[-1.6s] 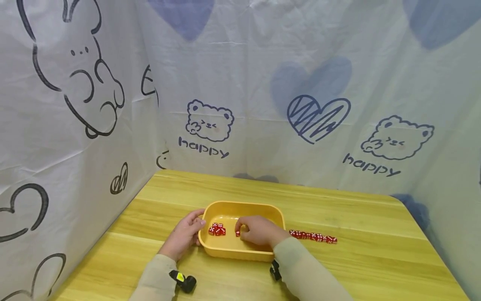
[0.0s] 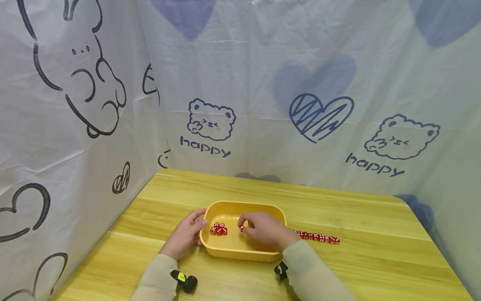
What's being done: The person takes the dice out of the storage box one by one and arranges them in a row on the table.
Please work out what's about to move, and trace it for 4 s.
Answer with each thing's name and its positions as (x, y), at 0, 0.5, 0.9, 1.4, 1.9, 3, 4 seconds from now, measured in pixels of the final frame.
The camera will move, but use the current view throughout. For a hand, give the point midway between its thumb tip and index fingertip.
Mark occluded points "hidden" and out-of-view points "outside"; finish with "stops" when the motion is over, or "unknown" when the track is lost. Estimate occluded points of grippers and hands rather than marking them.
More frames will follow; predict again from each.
red die with white dots: (243, 229) (249, 223) (257, 222) (275, 220) (295, 223) (344, 233) (342, 240)
right hand: (240, 224) (246, 220) (254, 218) (272, 217) (289, 219) (335, 229) (333, 237)

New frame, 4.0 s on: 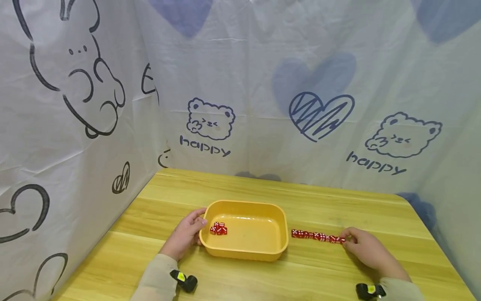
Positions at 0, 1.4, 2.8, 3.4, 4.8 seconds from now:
right hand: (334, 236) (309, 225) (250, 227) (234, 227) (225, 230)

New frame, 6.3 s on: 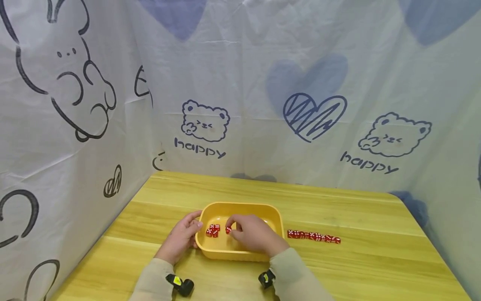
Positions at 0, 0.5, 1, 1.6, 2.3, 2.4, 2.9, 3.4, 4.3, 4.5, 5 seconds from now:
red die with white dots: (228, 230) (242, 224) (256, 221) (282, 220) (314, 223) (319, 223) (336, 227) (344, 238) (342, 240) stops
right hand: (227, 227) (238, 220) (253, 218) (277, 217) (307, 219) (311, 219) (327, 222) (336, 232) (334, 235) stops

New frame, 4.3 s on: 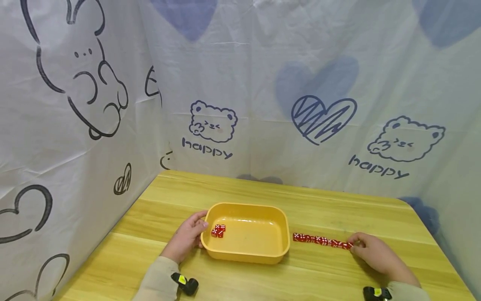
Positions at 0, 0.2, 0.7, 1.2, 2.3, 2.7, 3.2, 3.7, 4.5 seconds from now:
right hand: (341, 240) (341, 240) (339, 237) (324, 229) (270, 227) (252, 226) (238, 224) (224, 228) (223, 238)

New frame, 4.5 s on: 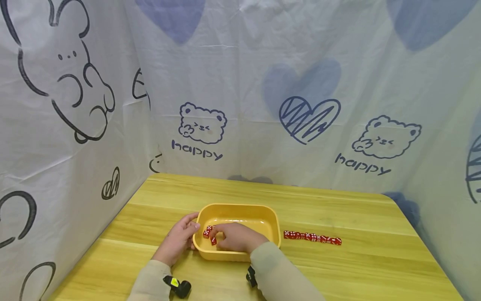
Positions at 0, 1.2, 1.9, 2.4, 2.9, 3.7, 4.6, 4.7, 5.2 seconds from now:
red die with white dots: (213, 241) (217, 238) (226, 231) (237, 227) (255, 221) (285, 220) (335, 228) (337, 230) (346, 238)
right hand: (214, 239) (217, 235) (225, 227) (234, 222) (251, 217) (280, 216) (326, 223) (328, 225) (337, 234)

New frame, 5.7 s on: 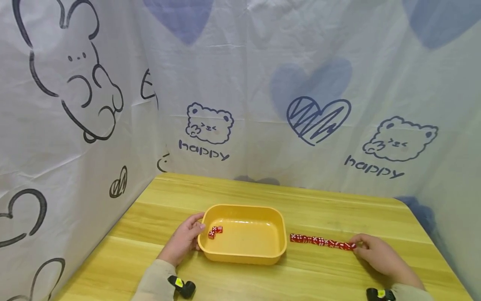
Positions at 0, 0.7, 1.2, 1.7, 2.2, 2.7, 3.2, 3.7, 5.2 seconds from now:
right hand: (343, 241) (342, 241) (342, 240) (335, 235) (314, 231) (285, 232) (257, 230) (234, 228) (223, 234)

